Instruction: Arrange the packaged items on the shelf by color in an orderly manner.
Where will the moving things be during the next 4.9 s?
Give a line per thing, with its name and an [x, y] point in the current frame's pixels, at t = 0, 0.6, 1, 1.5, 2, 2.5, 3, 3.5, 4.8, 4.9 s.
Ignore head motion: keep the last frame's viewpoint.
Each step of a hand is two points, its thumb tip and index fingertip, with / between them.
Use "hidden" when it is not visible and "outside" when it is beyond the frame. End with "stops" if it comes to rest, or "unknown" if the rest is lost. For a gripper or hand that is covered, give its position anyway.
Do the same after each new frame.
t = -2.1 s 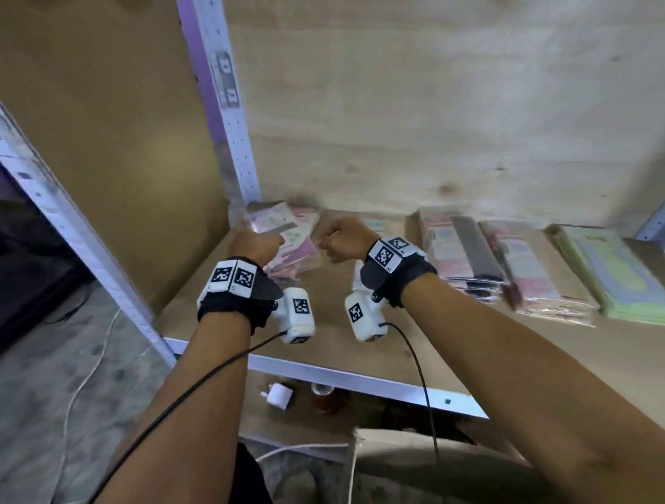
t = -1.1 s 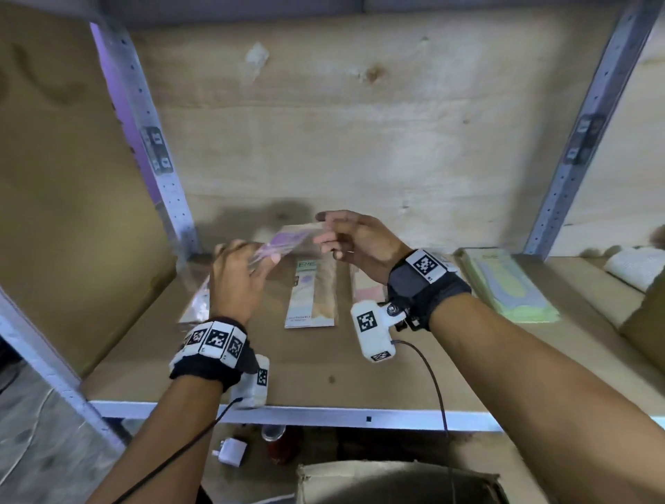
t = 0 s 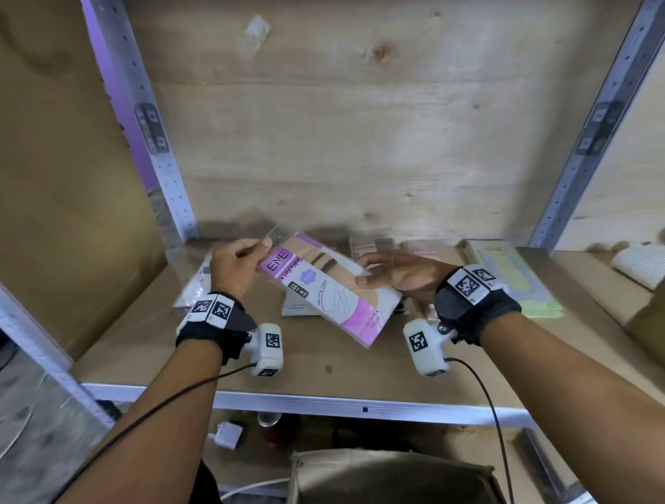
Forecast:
purple-label ENE stocking packet: [327, 287] [332, 302] [327, 295] [320, 284] [307, 244] [299, 255] [299, 277] [297, 273] [315, 291] [315, 291]
pink-label ENE stocking packet: [197, 283] [197, 283] [197, 283] [197, 283] [197, 283] [197, 283] [197, 283] [197, 283] [188, 273] [192, 270]
left hand: [268, 239]/[269, 244] [266, 241]/[262, 274] [268, 237]/[269, 260] [233, 232]/[252, 249] [308, 268]/[314, 283] [292, 290]/[287, 294] [291, 307]/[283, 304] [292, 304]/[283, 297] [205, 291]/[206, 299] [212, 280]/[213, 294]
right hand: [357, 283]/[352, 282] [364, 296]/[360, 295] [365, 292]/[358, 289] [357, 277]/[354, 276] [327, 254]/[331, 245] [322, 274]/[334, 259] [326, 286]/[331, 274] [326, 290]/[330, 280] [244, 288]/[254, 272] [249, 283]/[257, 275]

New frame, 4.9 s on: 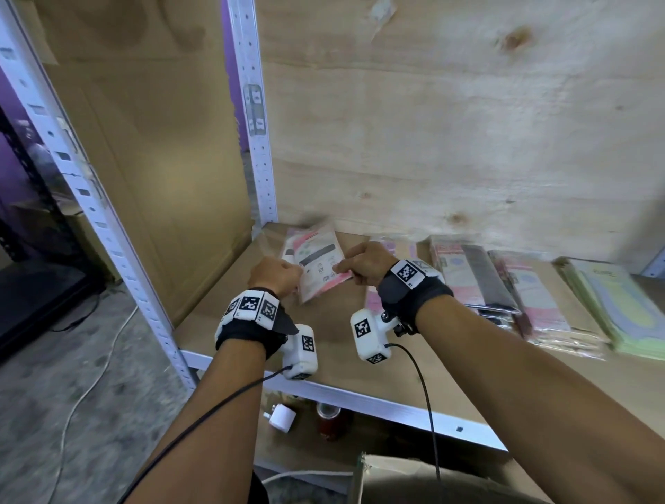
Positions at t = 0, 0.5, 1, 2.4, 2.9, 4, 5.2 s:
pink-label ENE stocking packet: [316, 260] [341, 238] [431, 276] [505, 323] [548, 285] [574, 306] [559, 292]
left hand: [300, 268]/[298, 281] [338, 219]/[341, 238] [409, 260]/[409, 260] [394, 239]/[415, 261] [493, 285]/[497, 282] [522, 284]/[511, 275] [325, 236]/[325, 248]
right hand: [336, 275]/[345, 269] [386, 269]/[382, 256] [450, 269]/[450, 266] [535, 331]/[523, 318] [550, 301]/[563, 295] [587, 321]/[589, 313] [409, 269]/[406, 267]

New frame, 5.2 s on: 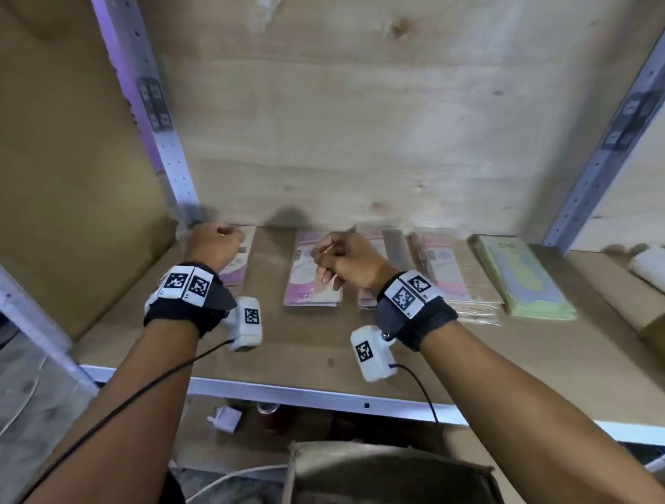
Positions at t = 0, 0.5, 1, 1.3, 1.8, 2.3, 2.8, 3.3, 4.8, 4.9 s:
purple-label ENE stocking packet: [235, 257] [229, 258] [254, 241] [287, 206] [384, 232] [403, 293] [400, 320] [394, 318] [324, 250] [323, 254]
left hand: [240, 232]/[241, 244] [209, 270]/[203, 276] [228, 264]/[223, 237] [266, 209]/[256, 210] [372, 219]/[370, 222] [379, 224]/[365, 217] [352, 235]/[344, 264] [355, 234]/[352, 254] [309, 264]/[302, 261] [308, 267]/[300, 264]
right hand: [318, 258]/[316, 256] [241, 270]/[245, 265] [265, 240]/[267, 221] [316, 192]/[309, 193] [405, 230]/[408, 239] [423, 276]/[414, 272] [417, 299]/[409, 296] [416, 298]/[407, 293] [331, 258]/[345, 239] [333, 262]/[346, 242]

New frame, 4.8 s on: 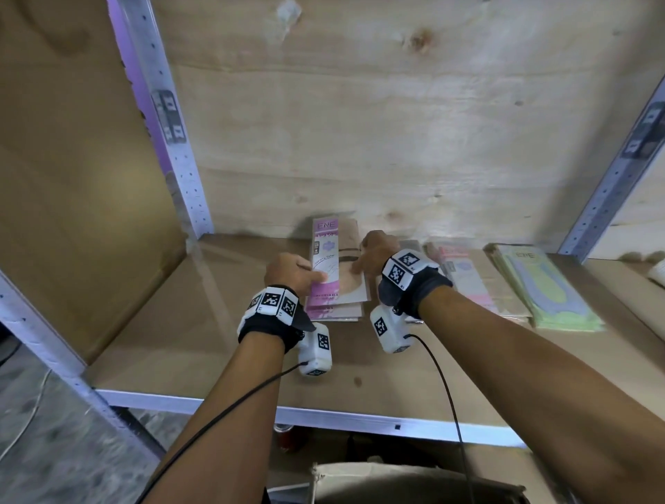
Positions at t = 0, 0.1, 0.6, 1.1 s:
purple-label ENE stocking packet: [339, 262] [337, 266] [334, 277] [335, 276]
left hand: [326, 278]/[319, 274] [325, 281]/[316, 277] [325, 293]/[311, 290] [324, 292]/[313, 290]
right hand: [349, 272]/[362, 252] [350, 275]/[363, 254] [348, 291]/[357, 277] [351, 283]/[354, 276]

